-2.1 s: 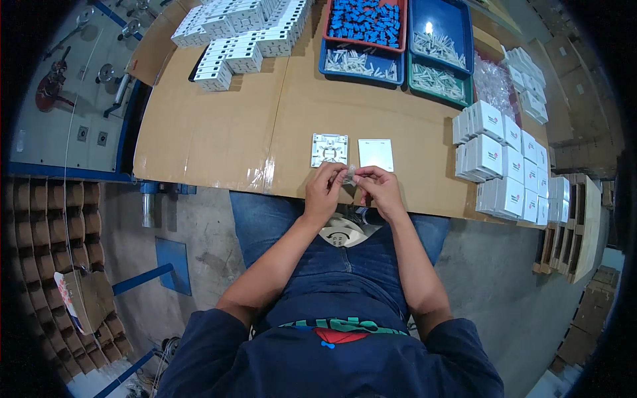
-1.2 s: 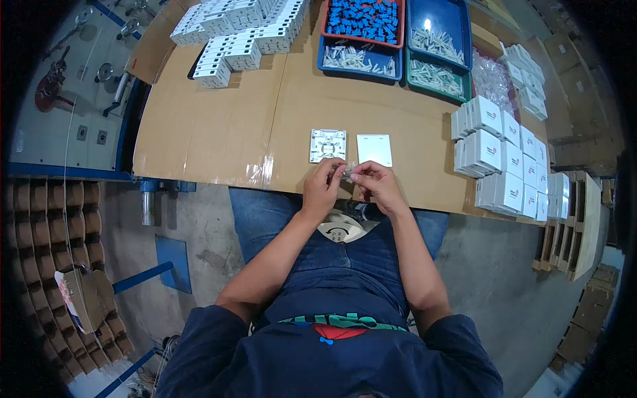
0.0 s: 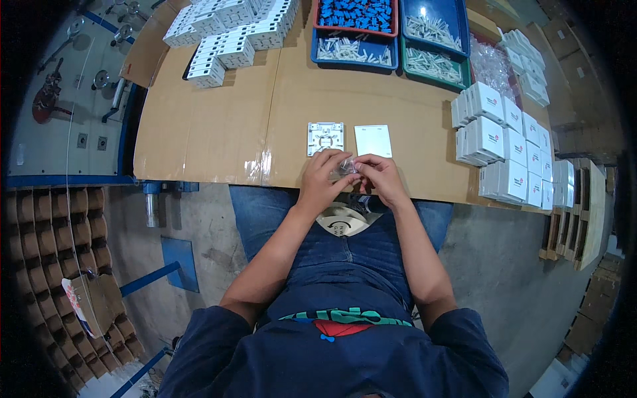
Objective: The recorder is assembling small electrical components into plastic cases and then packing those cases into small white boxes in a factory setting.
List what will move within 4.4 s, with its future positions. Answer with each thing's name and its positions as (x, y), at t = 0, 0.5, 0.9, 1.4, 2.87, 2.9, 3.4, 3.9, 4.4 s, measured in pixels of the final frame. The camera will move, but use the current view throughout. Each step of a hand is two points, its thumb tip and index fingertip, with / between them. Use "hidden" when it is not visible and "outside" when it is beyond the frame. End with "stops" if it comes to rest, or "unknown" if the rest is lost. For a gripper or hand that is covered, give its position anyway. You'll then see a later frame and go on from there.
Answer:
small clear plastic bag: (345, 167) (345, 171) (341, 166) (344, 168) (346, 153) (346, 153) (349, 154) (358, 148) (357, 149)
left hand: (351, 171)/(347, 154) (351, 176)/(349, 154) (345, 172)/(343, 154) (348, 172)/(348, 157) (334, 159)/(332, 156) (334, 159)/(332, 156) (339, 164)/(336, 156) (321, 151)/(315, 141) (335, 153)/(326, 131)
right hand: (357, 165)/(353, 162) (357, 169)/(350, 164) (358, 172)/(351, 169) (358, 171)/(351, 166) (370, 163)/(360, 154) (369, 163)/(359, 155) (362, 159)/(361, 154) (369, 154)/(373, 153) (370, 155)/(372, 152)

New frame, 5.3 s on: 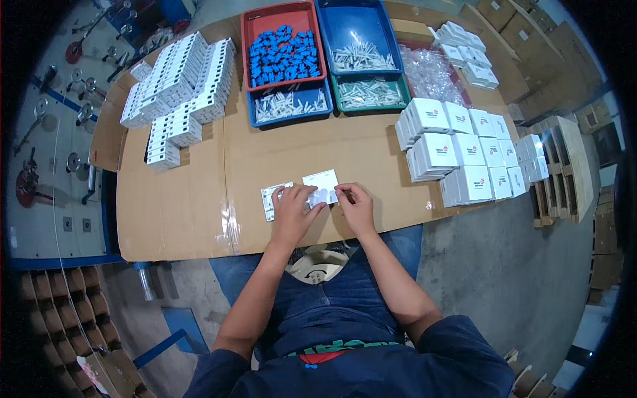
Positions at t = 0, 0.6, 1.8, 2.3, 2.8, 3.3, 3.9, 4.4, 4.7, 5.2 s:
small clear plastic bag: (320, 196) (268, 204) (275, 199) stops
left hand: (321, 206)/(312, 191) (274, 199)/(263, 195) (283, 198)/(270, 193) stops
right hand: (337, 193)/(336, 190) (343, 181)/(342, 175) (368, 86)/(369, 82) (379, 85)/(380, 79) (375, 80)/(375, 76) (383, 95)/(379, 92) (381, 87)/(377, 77) (383, 89)/(378, 84) (380, 91)/(378, 90) (376, 90)/(376, 85)

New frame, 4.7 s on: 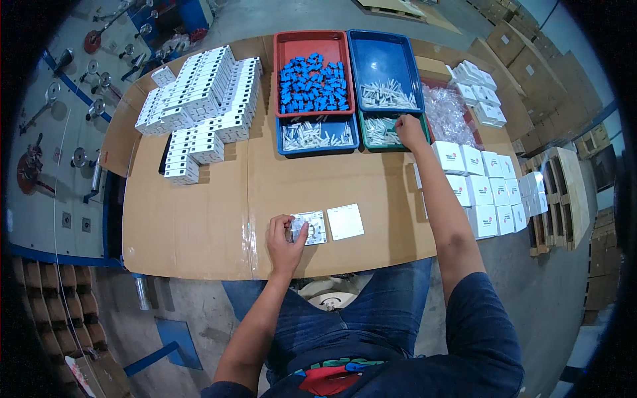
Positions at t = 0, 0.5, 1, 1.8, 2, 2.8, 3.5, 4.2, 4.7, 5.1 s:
small clear plastic bag: (298, 227) (298, 228) (296, 226) (317, 239) (318, 238) (316, 239) (308, 236) (311, 235) (307, 232) (316, 239)
small white plastic pin: hidden (399, 123) (382, 182) (324, 230) hidden hidden hidden hidden hidden hidden
small white plastic pin: hidden hidden hidden hidden hidden hidden hidden hidden (347, 187) (329, 229)
left hand: (306, 225)/(292, 221) (306, 225)/(293, 220) (303, 223)/(292, 218) (327, 244)/(316, 228) (327, 244)/(318, 227) (326, 245)/(317, 225) (323, 237)/(310, 225) (324, 234)/(309, 224) (319, 231)/(305, 220) (325, 240)/(314, 226)
right hand: (399, 127)/(398, 125) (397, 126)/(397, 121) (379, 181)/(377, 177) (326, 232)/(325, 226) (326, 233)/(326, 229) (325, 231)/(323, 229) (340, 180)/(338, 175) (332, 125)/(335, 124) (351, 190)/(351, 187) (336, 228)/(338, 223)

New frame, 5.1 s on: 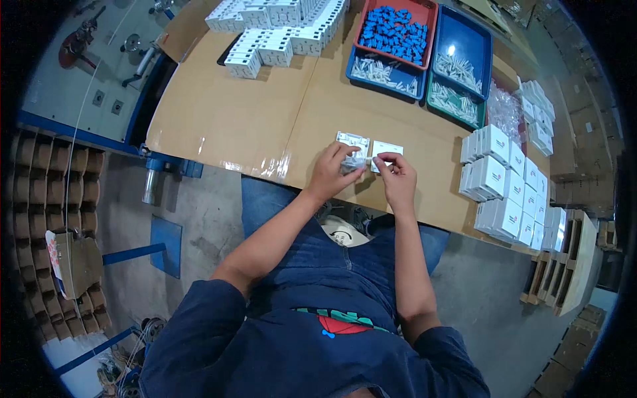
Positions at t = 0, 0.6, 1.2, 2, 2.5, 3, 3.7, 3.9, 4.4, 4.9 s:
small clear plastic bag: (353, 163) (353, 166) (356, 167) (354, 168) (360, 175) (363, 177) (359, 175) (360, 168) stops
small white plastic pin: hidden hidden hidden hidden hidden hidden hidden (413, 146) (378, 168) (369, 167)
left hand: (362, 168)/(357, 149) (363, 173)/(360, 153) (365, 176)/(361, 152) (363, 173)/(358, 157) (367, 179)/(360, 163) (367, 183)/(362, 165) (365, 180)/(359, 162) (367, 175)/(362, 158) stops
right hand: (375, 160)/(378, 157) (362, 167)/(363, 165) (366, 167)/(365, 167) (435, 101)/(435, 97) (449, 71)/(449, 69) (447, 70)/(450, 71) (438, 91)/(438, 90) (413, 146)/(413, 144) (383, 166)/(384, 163) (376, 167)/(374, 168)

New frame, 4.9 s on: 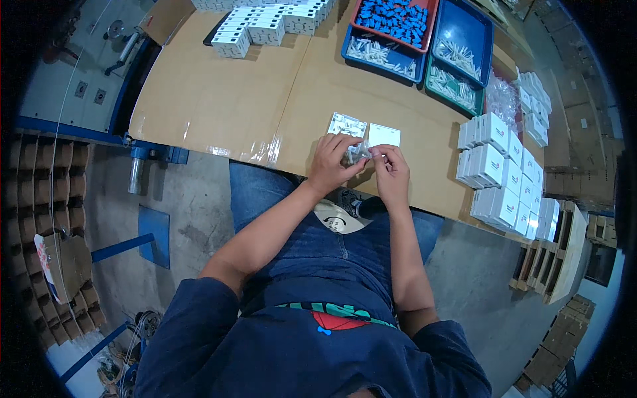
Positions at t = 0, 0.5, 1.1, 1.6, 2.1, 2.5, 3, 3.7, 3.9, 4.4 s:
small white plastic pin: hidden hidden hidden hidden (454, 79) (445, 94) (368, 144) (364, 145) hidden hidden
right hand: (374, 152)/(371, 152) (395, 145)/(393, 141) (436, 91)/(441, 91) (450, 79)/(452, 79) (455, 75)/(454, 76) (446, 93)/(445, 89) (375, 143)/(376, 140) (370, 145)/(372, 142) (363, 150)/(363, 147) (372, 148)/(373, 145)

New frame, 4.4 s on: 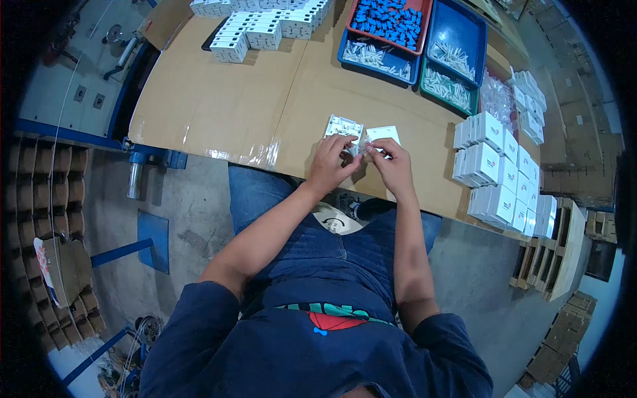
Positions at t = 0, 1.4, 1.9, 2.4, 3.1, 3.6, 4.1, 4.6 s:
small clear plastic bag: (355, 150) (355, 150) (343, 156) (349, 159) (341, 148) (346, 153) (353, 154) (356, 164)
small white plastic pin: hidden hidden hidden hidden (396, 105) (368, 147) (361, 150) hidden
left hand: (358, 158)/(355, 139) (357, 158)/(354, 142) (354, 158)/(349, 143) (359, 161)/(353, 147) (351, 153)/(341, 140) (354, 158)/(349, 142) (357, 161)/(357, 148) (354, 159)/(358, 155)
right hand: (368, 149)/(369, 147) (369, 144)/(366, 139) (386, 69)/(383, 62) (388, 61)/(389, 59) (396, 102)/(395, 99) (377, 150)/(378, 144) (364, 153)/(366, 150) (361, 165)/(364, 161)

